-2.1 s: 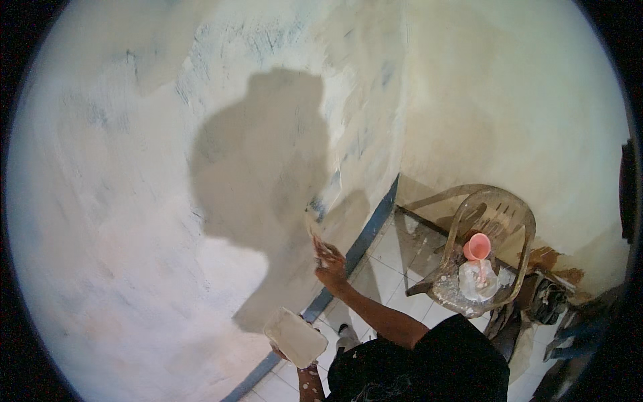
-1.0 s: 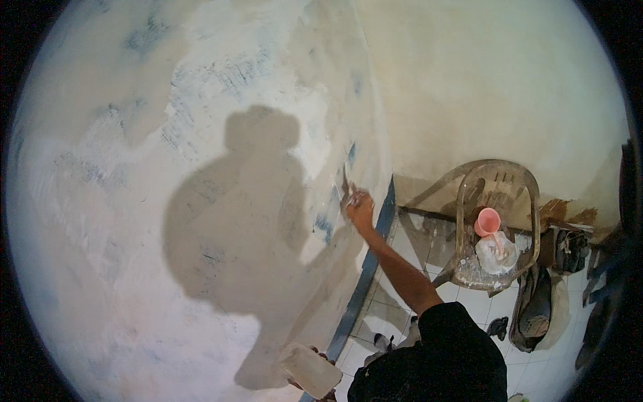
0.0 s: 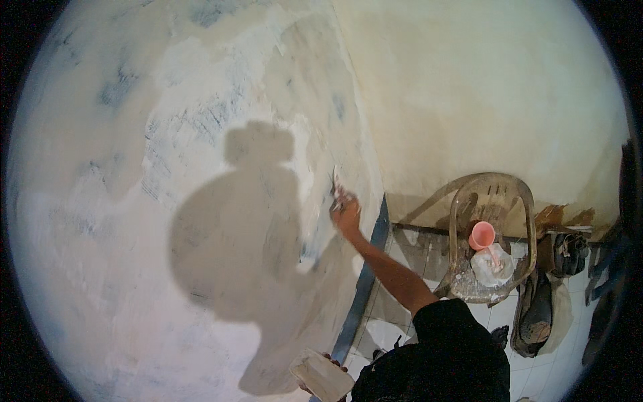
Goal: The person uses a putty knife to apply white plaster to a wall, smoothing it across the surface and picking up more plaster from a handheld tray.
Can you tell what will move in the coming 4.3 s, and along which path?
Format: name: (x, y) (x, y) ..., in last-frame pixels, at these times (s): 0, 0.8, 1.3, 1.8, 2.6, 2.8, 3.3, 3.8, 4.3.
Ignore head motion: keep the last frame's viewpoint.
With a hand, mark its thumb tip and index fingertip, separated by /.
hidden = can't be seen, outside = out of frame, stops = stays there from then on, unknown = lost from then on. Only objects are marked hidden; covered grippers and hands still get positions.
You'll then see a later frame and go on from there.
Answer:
plaster-covered putty knife: (338, 188) (350, 178) (349, 228) (340, 178) (356, 183) (335, 220) (369, 186) (351, 247) (367, 166)
rectangular plastic plaster tray: (323, 377) (332, 369) (328, 371) (325, 377) (331, 372) (328, 370) (330, 364) (330, 366) (332, 369)
left hand: (295, 377)/(315, 356) (311, 365)/(323, 351) (300, 378)/(319, 354) (308, 375)/(318, 360) (312, 374)/(324, 355) (317, 364)/(326, 351) (312, 361)/(326, 347) (309, 365)/(326, 347) (309, 361)/(331, 350)
right hand: (336, 205)/(340, 192) (351, 196)/(352, 183) (355, 237)/(350, 227) (340, 197)/(343, 179) (356, 197)/(359, 184) (338, 240)/(338, 226) (370, 199)/(372, 183) (356, 262)/(355, 248) (372, 178)/(374, 166)

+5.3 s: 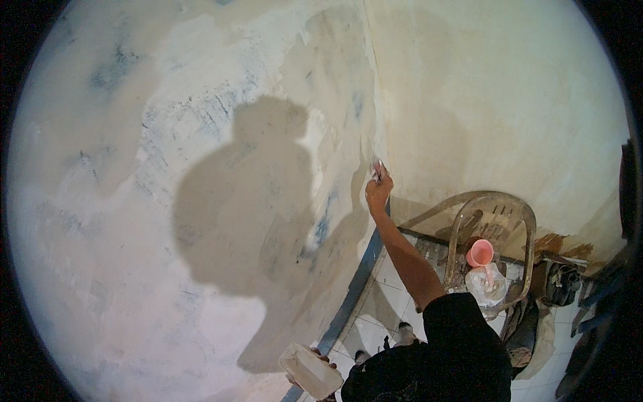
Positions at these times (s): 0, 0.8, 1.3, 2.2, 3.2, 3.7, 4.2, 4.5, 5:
plaster-covered putty knife: (377, 168) (363, 226) (330, 248) (305, 254) (373, 164) (346, 208) (292, 301) (334, 294) (366, 206)
rectangular plastic plaster tray: (310, 371) (306, 371) (308, 372) (301, 374) (305, 381) (295, 384) (282, 390) (285, 388) (296, 388)
left hand: (289, 372)/(307, 351) (288, 370)/(305, 351) (286, 371)/(304, 352) (275, 376)/(302, 353) (279, 389)/(304, 360) (276, 386)/(295, 364) (262, 383)/(284, 373) (272, 377)/(294, 366) (280, 387)/(299, 366)
right hand: (373, 181)/(376, 165) (363, 233)/(362, 219) (335, 267)/(334, 255) (304, 279)/(303, 264) (378, 177)/(379, 160) (347, 228)/(351, 207) (299, 316)/(291, 304) (341, 304)/(338, 294) (368, 222)/(372, 207)

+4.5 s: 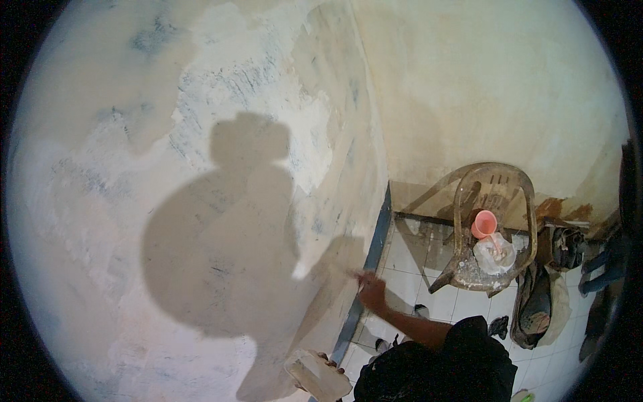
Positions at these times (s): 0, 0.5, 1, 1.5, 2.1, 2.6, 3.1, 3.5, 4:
plaster-covered putty knife: (353, 273) (371, 186) (337, 266) (365, 200) (383, 206) (359, 210) (335, 280) (366, 218) (320, 289)
rectangular plastic plaster tray: (318, 376) (331, 373) (338, 362) (341, 377) (338, 373) (336, 378) (324, 376) (321, 376) (315, 383)
left hand: (304, 365)/(324, 352) (315, 373)/(330, 350) (308, 367)/(328, 343) (316, 386)/(330, 360) (313, 384)/(326, 355) (306, 385)/(324, 359) (298, 382)/(317, 358) (295, 381)/(322, 358) (290, 388)/(313, 363)
right hand: (361, 282)/(357, 272) (375, 201)/(377, 187) (348, 282)/(346, 272) (363, 210)/(365, 201) (385, 210)/(383, 206) (365, 219)/(365, 208) (341, 296)/(337, 284) (367, 234)/(369, 221) (323, 305)/(319, 288)

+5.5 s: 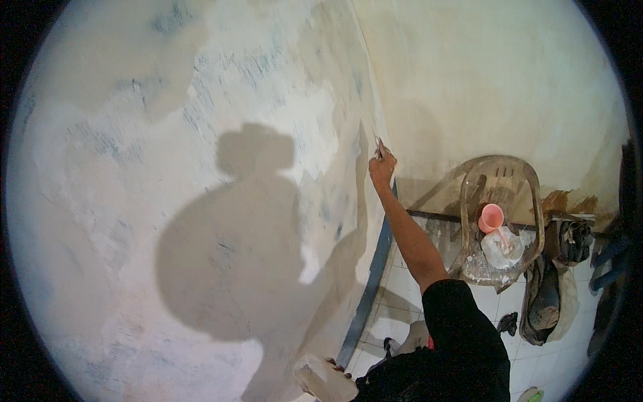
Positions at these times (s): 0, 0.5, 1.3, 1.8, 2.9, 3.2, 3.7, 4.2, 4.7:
plaster-covered putty knife: (378, 146) (361, 121) (328, 276) (369, 147) (384, 205) (354, 226) (364, 247) (325, 295) (327, 268)
rectangular plastic plaster tray: (325, 379) (319, 373) (328, 365) (329, 373) (329, 380) (328, 383) (329, 373) stops
left hand: (311, 363)/(327, 363) (312, 365)/(324, 364) (312, 356)/(331, 353) (312, 361)/(333, 361) (302, 381)/(324, 360) (309, 374)/(326, 364) (301, 376)/(329, 353) (302, 379)/(326, 356) (302, 369)/(331, 356)
right hand: (377, 160)/(380, 141) (363, 133)/(362, 118) (335, 298)/(333, 283) (371, 162)/(372, 145) (381, 216)/(388, 202) (354, 240)/(363, 224) (371, 261)/(374, 248) (330, 314)/(328, 294) (327, 286)/(327, 266)

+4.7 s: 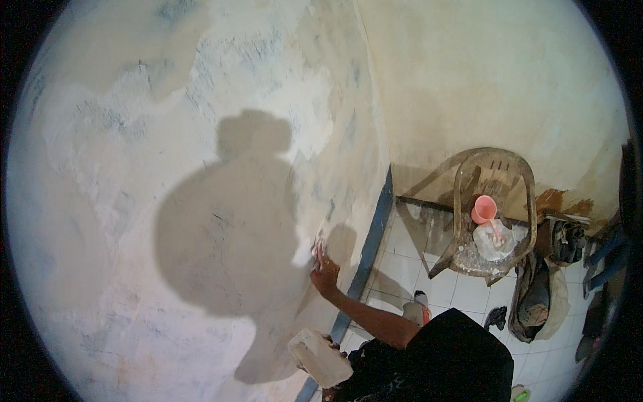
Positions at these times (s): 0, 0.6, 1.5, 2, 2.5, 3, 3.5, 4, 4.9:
plaster-covered putty knife: (318, 249) (374, 153) (313, 204) (347, 222) (338, 273) (347, 235) (352, 206) (316, 259) (317, 277)
rectangular plastic plaster tray: (320, 358) (320, 359) (314, 351) (311, 354) (316, 358) (316, 355) (339, 356) (334, 370) (320, 363)
left hand: (292, 349)/(321, 337) (293, 360)/(318, 339) (287, 357)/(307, 331) (291, 352)/(311, 334) (290, 355)/(316, 338) (293, 354)/(316, 335) (313, 360)/(332, 335) (308, 376)/(326, 351) (300, 355)/(316, 338)
right hand: (319, 267)/(319, 246) (378, 168)/(381, 151) (314, 240)/(315, 216) (350, 250)/(352, 229) (349, 285)/(345, 272) (354, 242)/(352, 234) (360, 224)/(358, 214) (322, 270)/(316, 253) (328, 291)/(325, 278)

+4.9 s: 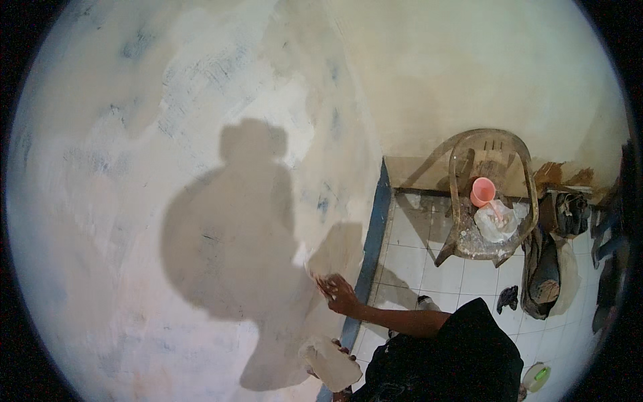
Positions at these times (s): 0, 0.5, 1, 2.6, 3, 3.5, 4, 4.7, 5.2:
plaster-covered putty knife: (318, 280) (343, 174) (327, 288) (330, 244) (354, 226) (324, 227) (352, 229) (329, 181) (306, 300)
rectangular plastic plaster tray: (331, 364) (336, 370) (331, 367) (336, 377) (336, 366) (341, 375) (344, 370) (338, 372) (332, 375)
left hand: (310, 359)/(325, 340) (311, 371)/(333, 347) (306, 374)/(324, 347) (313, 384)/(328, 357) (306, 368)/(330, 347) (326, 373)/(332, 356) (321, 359)/(342, 347) (320, 369)/(333, 357) (320, 368)/(325, 356)
right hand: (331, 292)/(327, 280) (347, 192)/(349, 176) (338, 295)/(334, 286) (331, 251)/(334, 239) (352, 237)/(357, 223) (325, 227)/(325, 211) (350, 237)/(347, 228) (332, 198)/(329, 180) (321, 314)/(309, 301)

